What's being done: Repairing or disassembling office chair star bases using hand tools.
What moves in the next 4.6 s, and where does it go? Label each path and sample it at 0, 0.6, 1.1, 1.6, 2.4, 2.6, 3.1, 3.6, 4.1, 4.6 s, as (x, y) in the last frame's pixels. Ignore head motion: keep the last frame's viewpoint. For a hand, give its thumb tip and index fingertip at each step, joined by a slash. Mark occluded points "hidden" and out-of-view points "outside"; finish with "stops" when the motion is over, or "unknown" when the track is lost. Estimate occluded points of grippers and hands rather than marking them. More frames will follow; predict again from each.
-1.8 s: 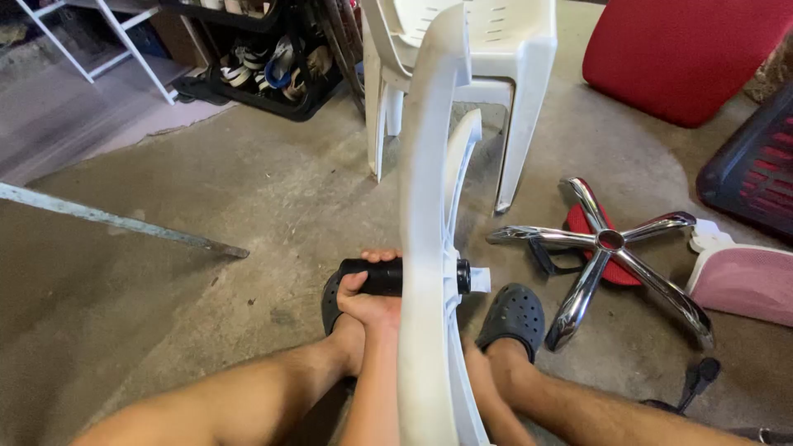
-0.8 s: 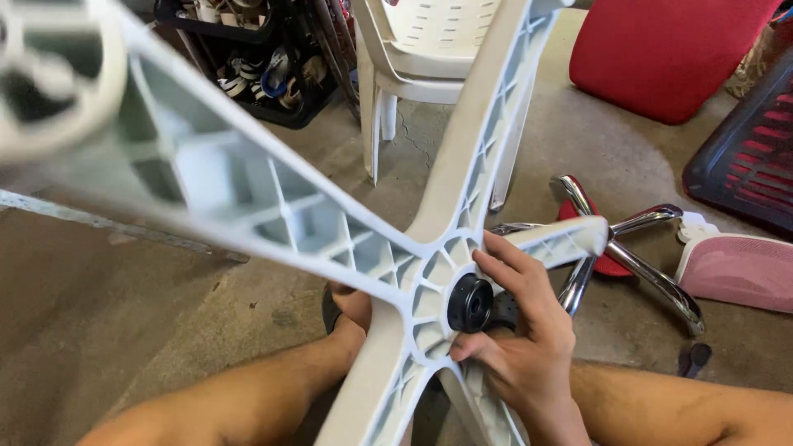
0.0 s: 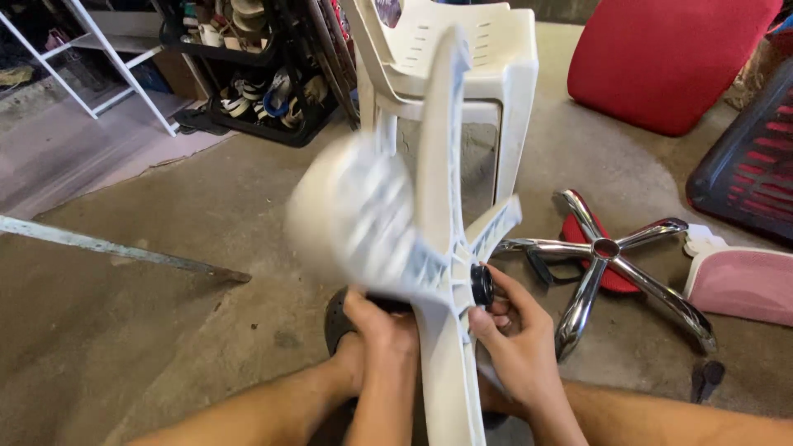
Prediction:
white plastic five-leg chair base with black cylinder: (458, 284) (458, 291) (409, 290) (427, 289) (429, 298) (421, 305) stops
left hand: (371, 256)/(387, 255) (387, 284)/(400, 288) (370, 300)/(380, 302) (419, 289)/(428, 291) (423, 389)/(431, 397) (380, 333)/(384, 336) (383, 349)/(370, 317) (383, 348)/(374, 321) (410, 321)/(405, 290) (415, 322)/(400, 292)
right hand: (470, 313)/(483, 271) (479, 322)/(498, 265) (451, 363)/(460, 325) (413, 372)/(419, 315) (423, 363)/(442, 339) (420, 363)/(443, 341) (421, 362)/(442, 344) (416, 360)/(439, 341) (442, 345)/(448, 366) (441, 396)/(454, 403)

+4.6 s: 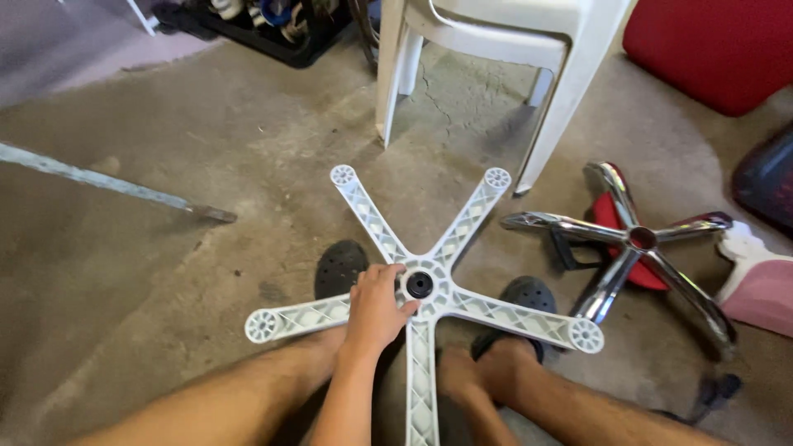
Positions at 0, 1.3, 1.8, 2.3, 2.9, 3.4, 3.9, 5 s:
metal tool with black handle: hidden (487, 249) (478, 262) (461, 271) (457, 280) (464, 294) (470, 278) (456, 283)
left hand: (416, 306)/(402, 268) (390, 259)/(387, 291) stops
right hand: (428, 370)/(440, 377) (495, 223)/(482, 262) (479, 243)/(474, 270) (465, 256)/(461, 276) (462, 260)/(453, 252) (489, 257)/(488, 293) (510, 253)/(503, 295) (492, 263)/(489, 304)

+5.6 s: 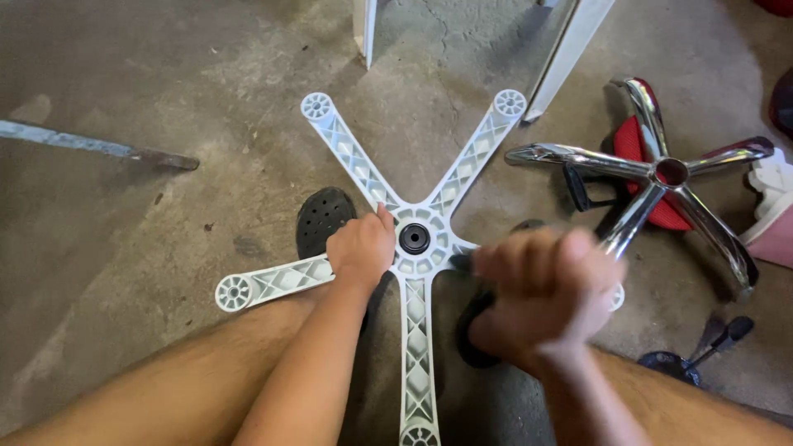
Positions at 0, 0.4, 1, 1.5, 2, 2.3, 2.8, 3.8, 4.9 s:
white plastic five-leg chair base with black cylinder: (415, 240) (414, 242) (415, 243) (416, 243) (419, 243) (420, 243) (420, 246) (398, 202) (428, 228)
metal tool with black handle: (481, 261) (426, 257) (436, 259) (442, 199) (438, 190) (400, 175) (393, 200) (515, 237) (568, 251)
left hand: (382, 207)/(379, 238) (381, 209)/(377, 242) (382, 211)/(381, 241) (381, 209)/(381, 241) (381, 213)/(382, 243) (381, 215)/(383, 247) (381, 215)/(383, 241) (365, 198)/(369, 201) (397, 245)/(399, 236)
right hand: (574, 243)/(554, 307) (491, 249)/(482, 300) (455, 227)/(458, 266) (476, 131)/(476, 173) (454, 137)/(458, 182) (424, 115)/(422, 159) (393, 143)/(402, 182) (570, 218)/(551, 252) (533, 224)/(532, 197)

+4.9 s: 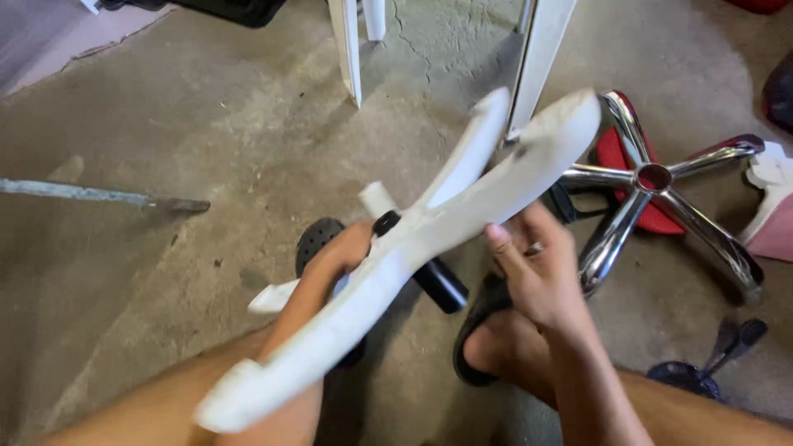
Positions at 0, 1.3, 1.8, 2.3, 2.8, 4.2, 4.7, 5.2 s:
white plastic five-leg chair base with black cylinder: (403, 242) (471, 258) (451, 286) (444, 276) (463, 289) (414, 260) (423, 254) (423, 243)
metal tool with black handle: (527, 251) (752, 380) (605, 302) (601, 301) (636, 303) (578, 287) (619, 303) (661, 320)
left hand: (380, 260)/(383, 252) (423, 210)/(419, 223) (421, 262)/(427, 276) (412, 270)/(421, 262) (440, 263)/(428, 258) (380, 239)/(370, 257) (371, 309)/(365, 303) (365, 288)/(367, 262)
right hand: (491, 229)/(490, 205) (784, 296)/(757, 272) (611, 216)/(607, 251) (605, 219)/(595, 231) (655, 216)/(665, 203) (596, 241)/(592, 237) (553, 253)/(555, 205) (496, 280)/(508, 262)

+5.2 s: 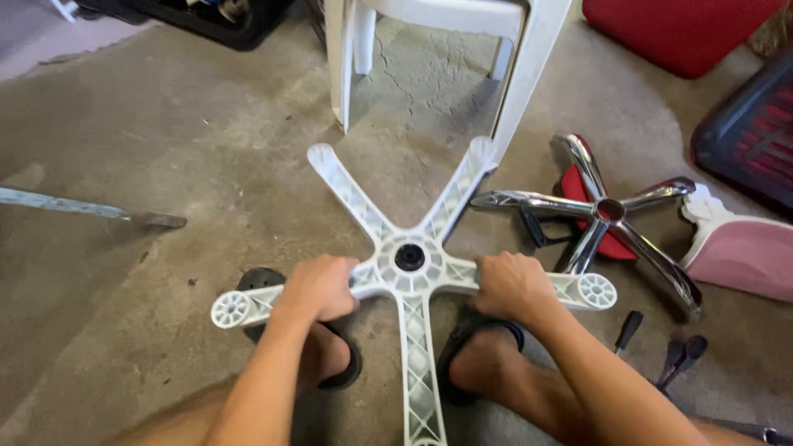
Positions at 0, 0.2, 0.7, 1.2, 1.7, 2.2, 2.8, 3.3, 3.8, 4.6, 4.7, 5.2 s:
white plastic five-leg chair base with black cylinder: (410, 260) (401, 258) (396, 220) (396, 243) (398, 245) (392, 248) (394, 262) (400, 245) stops
left hand: (353, 304)/(355, 278) (350, 294)/(349, 270) (340, 262)/(338, 247) (342, 280)/(342, 269) (338, 280)/(341, 269) (335, 285)/(336, 274) (343, 298)/(336, 282) (340, 280)/(342, 274) (337, 283)/(340, 276) (338, 281)/(339, 271) stops
right hand: (478, 297)/(488, 280) (462, 288)/(473, 274) (460, 260)/(471, 242) (464, 280)/(462, 262) (453, 276)/(460, 258) (452, 277)/(461, 261) (449, 294)/(466, 270) (454, 279)/(468, 259) (449, 280)/(466, 257) stops

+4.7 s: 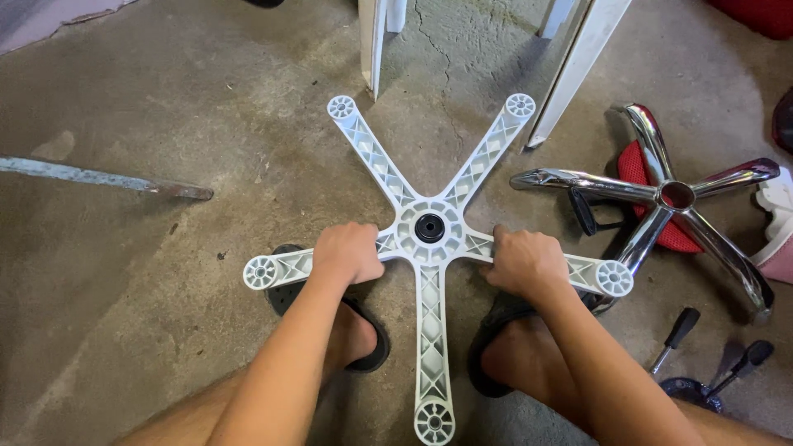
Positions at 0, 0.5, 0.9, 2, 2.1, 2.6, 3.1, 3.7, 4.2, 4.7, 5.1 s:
white plastic five-leg chair base with black cylinder: (430, 229) (432, 229) (431, 249) (423, 238) (419, 235) (391, 217) (393, 218) (402, 205) (419, 241) (426, 282) (421, 283)
left hand: (366, 264)/(366, 252) (368, 259)/(369, 248) (367, 286)/(360, 262) (341, 249)/(322, 227) (330, 240)/(318, 205) (333, 232)/(331, 191) (340, 203)/(355, 171) (402, 268)/(415, 226) (454, 263)/(446, 229) (447, 276)/(442, 259) (429, 235)/(426, 236)
right hand: (485, 270)/(505, 247) (485, 268)/(503, 248) (493, 291)/(506, 262) (525, 263)/(528, 266) (513, 252)/(518, 256) (453, 230)/(462, 208) (414, 289)/(451, 239) (419, 261)/(438, 214) (432, 288)/(445, 267) (432, 325)/(453, 319) (436, 333)/(448, 312)

